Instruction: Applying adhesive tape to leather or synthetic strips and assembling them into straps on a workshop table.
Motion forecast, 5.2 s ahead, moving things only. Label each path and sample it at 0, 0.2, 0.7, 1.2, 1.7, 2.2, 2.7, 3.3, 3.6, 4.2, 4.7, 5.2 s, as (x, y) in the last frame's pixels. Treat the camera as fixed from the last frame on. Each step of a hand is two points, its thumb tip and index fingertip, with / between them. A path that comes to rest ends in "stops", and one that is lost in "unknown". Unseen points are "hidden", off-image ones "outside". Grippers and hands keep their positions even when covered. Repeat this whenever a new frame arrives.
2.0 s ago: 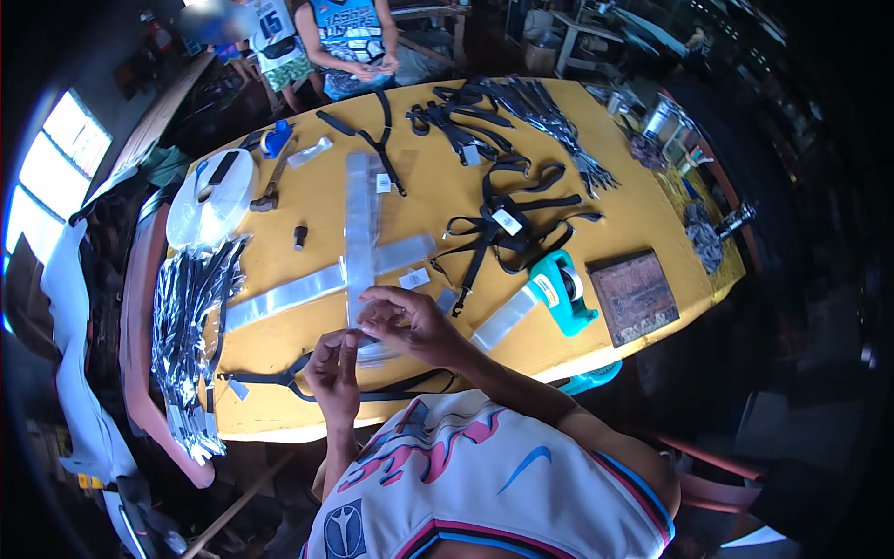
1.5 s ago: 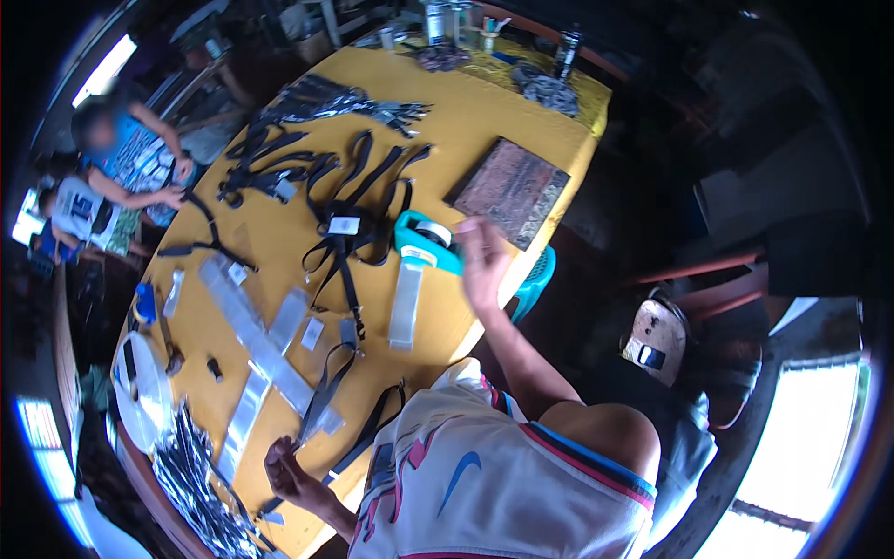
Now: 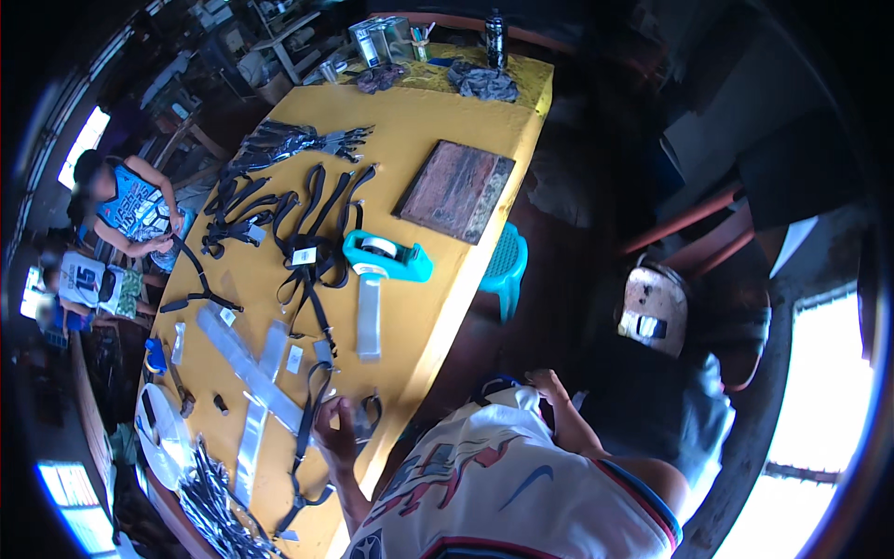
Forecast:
left hand: (342, 403)/(341, 401) (351, 397)/(349, 396) (363, 416)/(357, 415) (314, 439)/(317, 420) (267, 477)/(269, 470) (236, 476)/(244, 464) (225, 457)/(231, 443) (225, 461)/(220, 442) (230, 435)/(231, 415) (224, 422)/(228, 407) (231, 426)/(231, 407) (246, 429)/(246, 408)
right hand: (527, 385)/(524, 376) (556, 336)/(554, 335) (527, 268)/(525, 264) (351, 468)/(311, 451) (337, 521)/(296, 489) (298, 503)/(273, 463) (266, 345)/(248, 376) (299, 486)/(268, 451) (279, 466)/(255, 439) (275, 438)/(262, 415) (280, 433)/(269, 417) (277, 433)/(272, 444)

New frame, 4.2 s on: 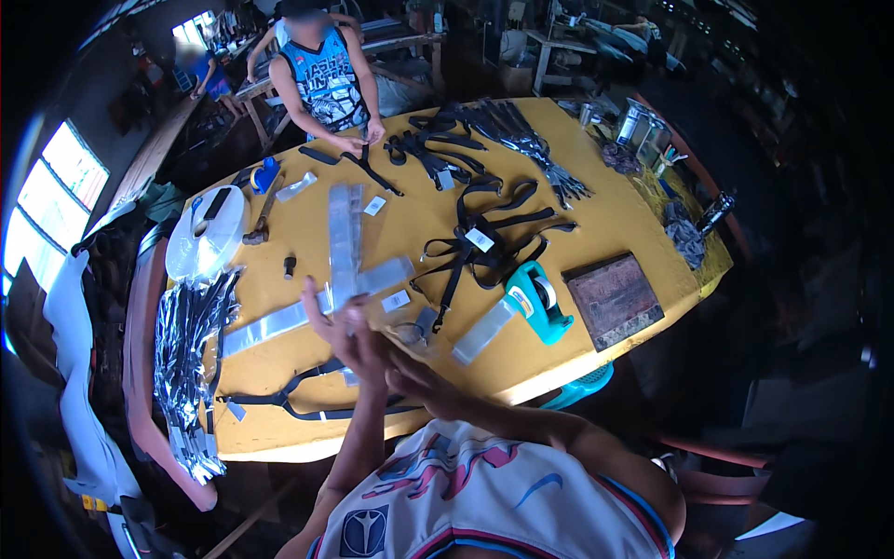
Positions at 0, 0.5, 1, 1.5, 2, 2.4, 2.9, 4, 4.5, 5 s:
left hand: (359, 311)/(365, 299) (368, 324)/(377, 306) (392, 344)/(399, 324) (418, 360)/(422, 350) (408, 336)/(412, 325) (388, 320)/(395, 313) (405, 318)/(414, 311) (292, 331)/(309, 321) (310, 329)/(326, 328) (323, 313)/(336, 308)
right hand: (394, 368)/(375, 329) (392, 363)/(375, 335) (386, 360)/(367, 361) (399, 382)/(365, 366) (398, 373)/(365, 370) (389, 367)/(364, 363) (371, 377)/(356, 363) (350, 375)/(325, 368) (321, 367)/(305, 354) (351, 353)/(336, 348)

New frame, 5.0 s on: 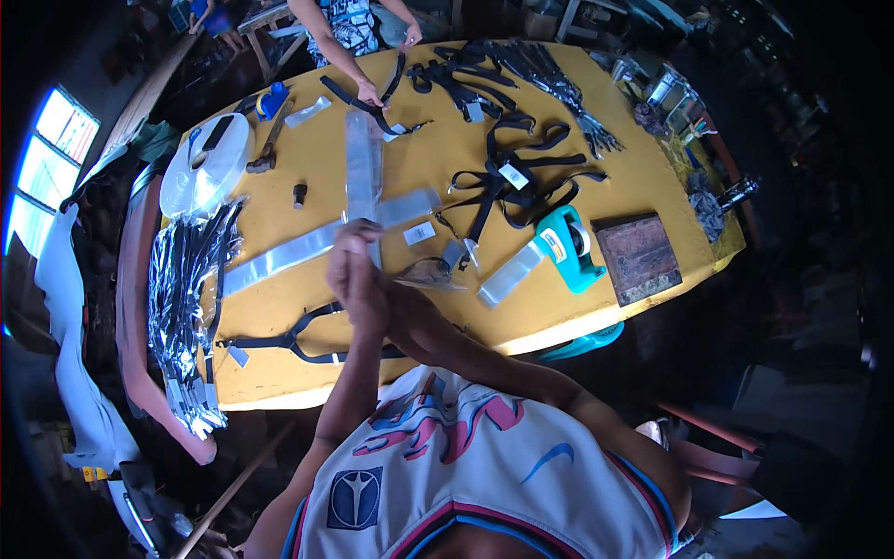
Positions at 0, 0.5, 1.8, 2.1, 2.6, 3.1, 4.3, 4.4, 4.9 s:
left hand: (359, 243)/(374, 238) (387, 239)/(397, 234) (351, 236)/(364, 230) (353, 231)/(365, 227) (404, 246)/(409, 241) (438, 245)/(436, 234) (370, 219)/(381, 211) (351, 219)/(368, 213) (375, 229)/(385, 225)
right hand: (384, 291)/(365, 284) (387, 301)/(367, 296) (372, 296)/(347, 288) (370, 286)/(347, 280) (366, 306)/(349, 297) (388, 316)/(372, 297) (367, 270)/(348, 264) (384, 278)/(365, 272) (382, 279)/(355, 264)

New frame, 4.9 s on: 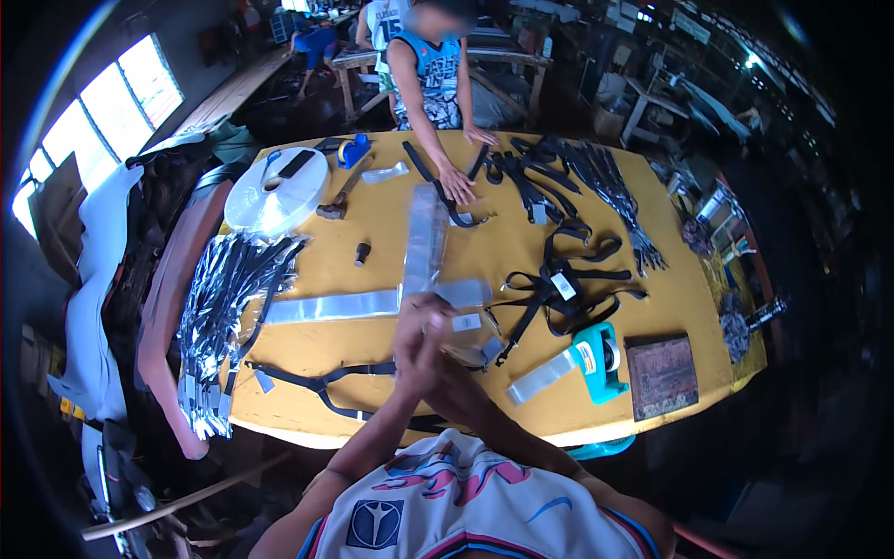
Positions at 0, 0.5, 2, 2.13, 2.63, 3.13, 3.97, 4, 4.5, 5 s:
left hand: (438, 320)/(447, 317) (473, 336)/(477, 331) (447, 333)/(454, 324) (442, 338)/(451, 330) (429, 339)/(439, 333) (422, 329)/(434, 328) (393, 311)/(404, 325) (394, 312)/(407, 327) (383, 304)/(400, 314) (410, 310)/(420, 313)
right hand: (429, 360)/(407, 340) (429, 361)/(408, 346) (415, 369)/(401, 353) (409, 380)/(398, 360) (411, 385)/(390, 373) (416, 370)/(391, 366) (410, 358)/(392, 345) (408, 358)/(390, 345) (411, 366)/(384, 340) (403, 357)/(384, 348)

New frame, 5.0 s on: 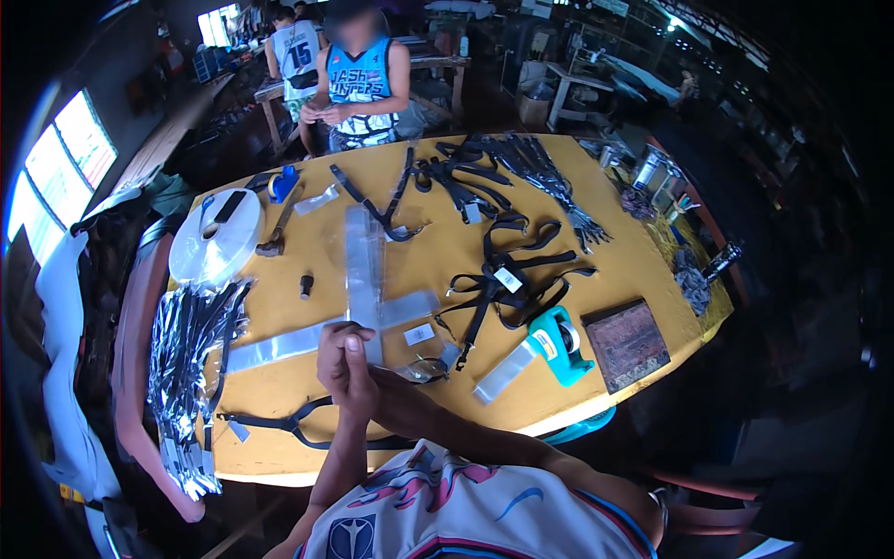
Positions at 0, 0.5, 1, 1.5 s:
left hand: (354, 337)/(365, 337) (350, 337)/(365, 336) (348, 338)/(365, 340) (335, 330)/(351, 334)
right hand: (360, 383)/(340, 377) (368, 380)/(346, 374) (370, 384)/(351, 381) (376, 387)/(358, 380)

